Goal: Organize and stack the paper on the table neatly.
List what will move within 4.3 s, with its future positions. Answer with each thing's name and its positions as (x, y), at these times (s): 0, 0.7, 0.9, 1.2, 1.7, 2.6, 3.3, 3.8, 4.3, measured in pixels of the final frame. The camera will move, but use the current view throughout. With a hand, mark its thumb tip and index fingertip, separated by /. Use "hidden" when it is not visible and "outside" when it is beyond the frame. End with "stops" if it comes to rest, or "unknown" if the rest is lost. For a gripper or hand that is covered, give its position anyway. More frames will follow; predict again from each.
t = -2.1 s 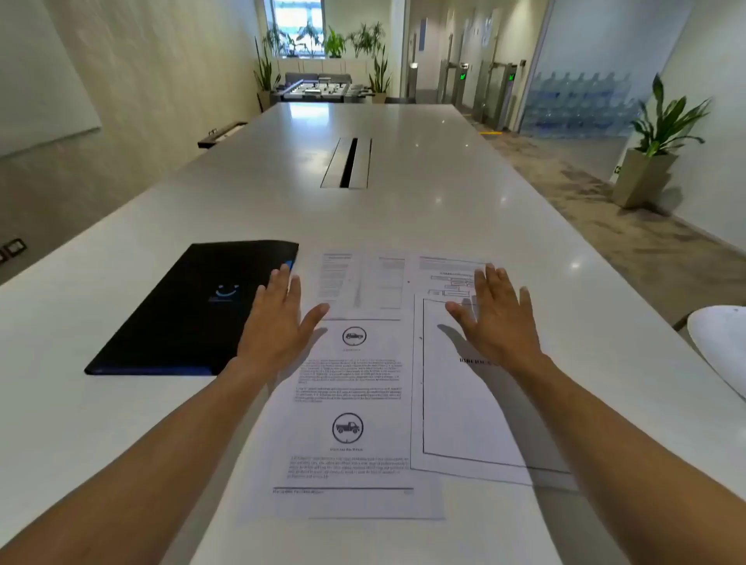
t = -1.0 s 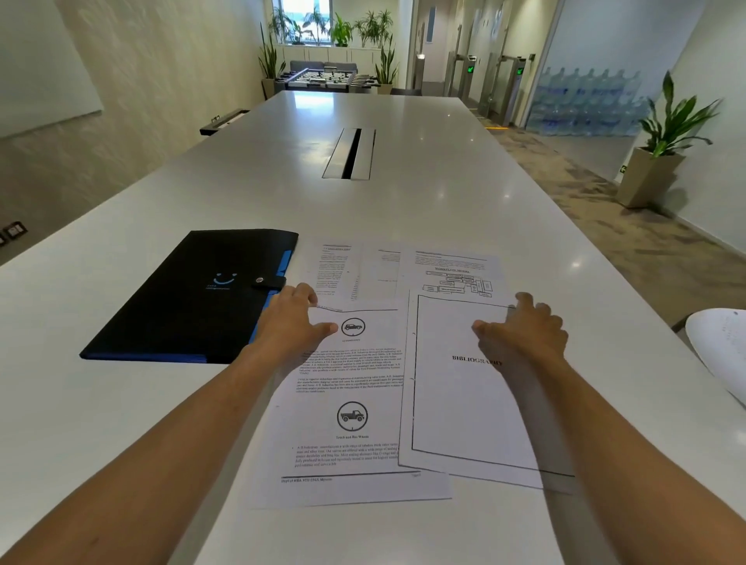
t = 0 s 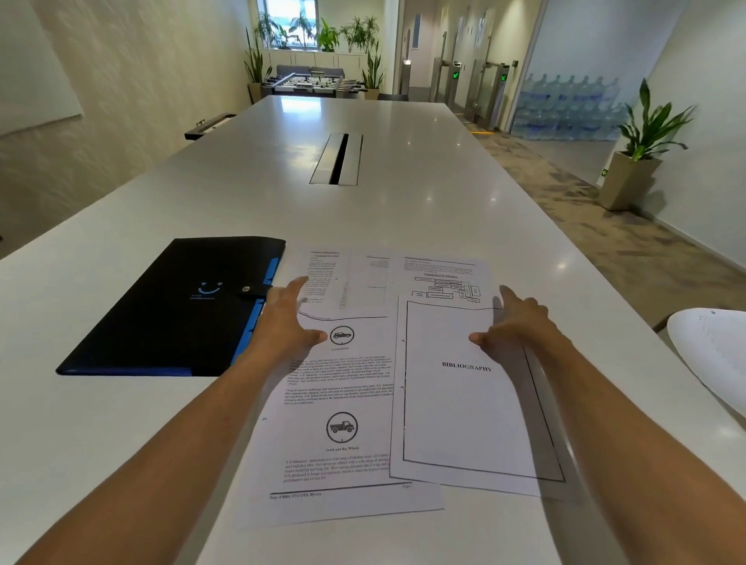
stack of printed white papers: (397, 379) (391, 376) (380, 382) (369, 384) (386, 327) (395, 325) (366, 326) (374, 262) (377, 225)
left hand: (325, 334)/(304, 276) (317, 310)/(288, 274) (328, 297)/(300, 274) (339, 311)/(316, 276) (320, 257)/(309, 252) (325, 298)/(295, 277) (338, 303)/(308, 270) (336, 247)/(326, 209) (339, 201)/(303, 163)
right hand: (469, 339)/(503, 290) (434, 313)/(466, 277) (413, 324)/(434, 288) (417, 313)/(444, 288) (423, 305)/(428, 286) (442, 310)/(462, 295) (421, 308)/(431, 299) (438, 256)/(443, 242) (441, 203)/(466, 166)

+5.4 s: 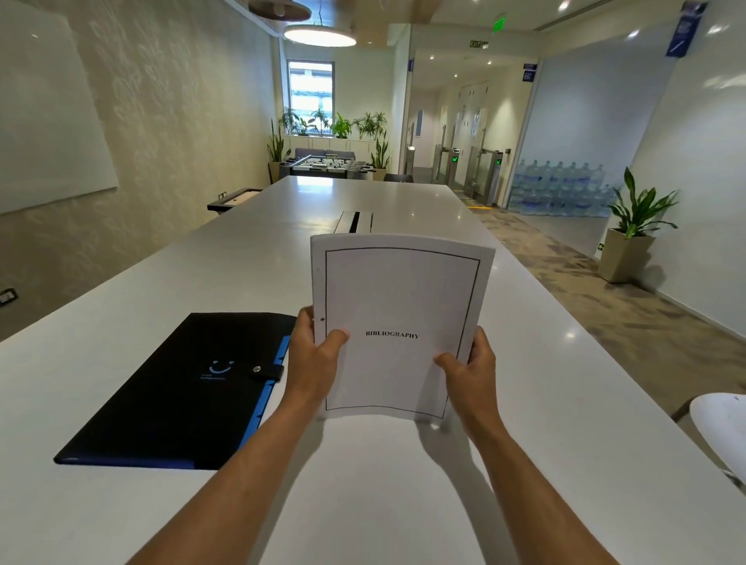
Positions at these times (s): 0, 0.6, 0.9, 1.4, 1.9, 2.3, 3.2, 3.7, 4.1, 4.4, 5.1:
stack of printed white papers: (393, 328) (392, 327) (389, 322) (397, 331) (399, 310) (401, 324) (397, 350) (395, 355) (396, 355) (396, 354) (410, 329)
left hand: (345, 331)/(337, 309) (343, 336)/(330, 312) (341, 337)/(336, 313) (343, 347)/(345, 331) (365, 354)/(352, 337) (344, 340)/(305, 330) (334, 346)/(297, 306) (328, 325)/(320, 288) (322, 332)/(293, 291) (316, 368)/(301, 342) (349, 339)/(352, 339)
right hand: (438, 357)/(446, 328) (438, 359)/(446, 332) (438, 356)/(438, 332) (439, 381)/(447, 348) (437, 384)/(441, 368) (460, 360)/(470, 342) (456, 369)/(507, 321) (478, 345)/(502, 306) (476, 362)/(500, 323) (474, 374)/(478, 361) (456, 391)/(469, 366)

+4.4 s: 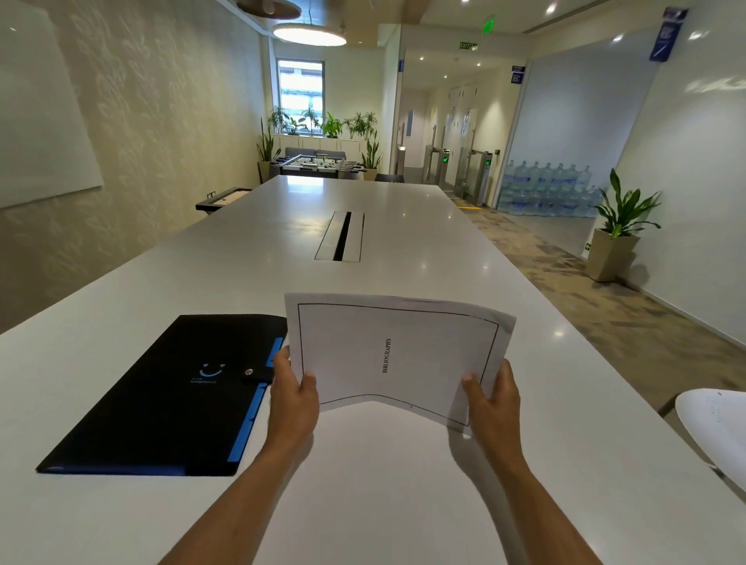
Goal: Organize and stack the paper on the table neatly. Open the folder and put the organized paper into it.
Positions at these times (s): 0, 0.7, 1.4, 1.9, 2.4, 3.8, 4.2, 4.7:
stack of printed white papers: (390, 354) (404, 330) (366, 314) (386, 333) (381, 331) (372, 396) stops
left hand: (309, 370)/(294, 344) (343, 340)/(346, 340) (318, 305)/(299, 290) (342, 339)/(335, 324) (339, 343)/(324, 327) (235, 386)/(225, 369) (227, 390)/(227, 368) (227, 389)/(228, 367)
right hand: (468, 374)/(472, 361) (450, 391)/(463, 366) (437, 368)/(445, 343) (424, 371)/(435, 348) (426, 373)/(429, 363) (305, 374)/(317, 361) (244, 384)/(259, 374) (239, 377)/(249, 360)

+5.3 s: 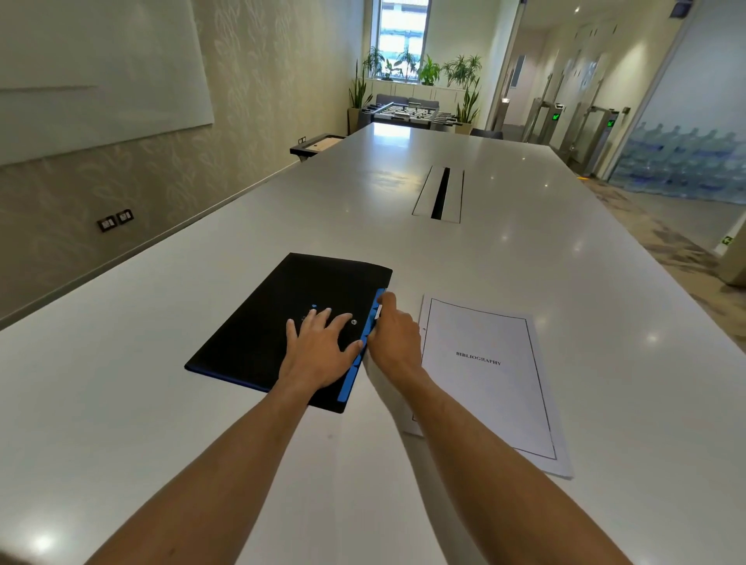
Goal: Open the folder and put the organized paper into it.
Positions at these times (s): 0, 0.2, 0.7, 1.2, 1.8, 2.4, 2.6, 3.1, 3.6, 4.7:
black and blue snap folder: (298, 328) (303, 330) (316, 315) (319, 319) (323, 317) (325, 328) (323, 333) (337, 335) stops
stack of printed white papers: (480, 367) (480, 367) (480, 367) (480, 367) (480, 367) (480, 367) (480, 367) (482, 369) (479, 368) (462, 333)
left hand: (362, 340)/(347, 311) (363, 339)/(361, 313) (356, 285)/(334, 257) (368, 326)/(333, 254) (329, 304)/(330, 250) (351, 310)/(357, 310) (361, 327)/(353, 333) (418, 370)/(379, 342) (415, 370)/(378, 347) (374, 327)/(379, 325)
right hand: (369, 325)/(378, 299) (384, 318)/(388, 301) (401, 308)/(402, 294) (400, 311)/(402, 296) (405, 310)/(410, 295) (416, 323)/(444, 301) (492, 345)/(513, 331) (532, 373)/(556, 382) (534, 363)/(542, 376) (522, 332)/(518, 308)

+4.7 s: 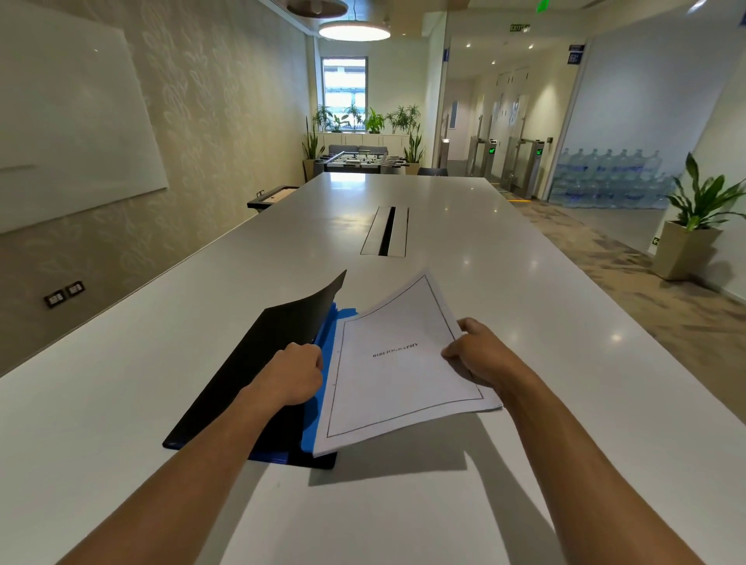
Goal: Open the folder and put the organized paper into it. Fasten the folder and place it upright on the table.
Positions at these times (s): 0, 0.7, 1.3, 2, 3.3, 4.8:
black and blue snap folder: (273, 377) (283, 391) (342, 391) (343, 402) (347, 400) (367, 299)
stack of printed white papers: (397, 360) (381, 357) (390, 405) hidden hidden hidden
left hand: (316, 366)/(322, 364) (335, 373)/(332, 380) (386, 356)/(379, 359) (420, 399)/(419, 367) (396, 403)/(397, 375) (317, 310)/(313, 300)
right hand: (448, 351)/(446, 329) (416, 328)/(418, 314) (372, 380)/(382, 358) (429, 379)/(436, 364) (401, 400)/(406, 379) (402, 315)/(420, 296)

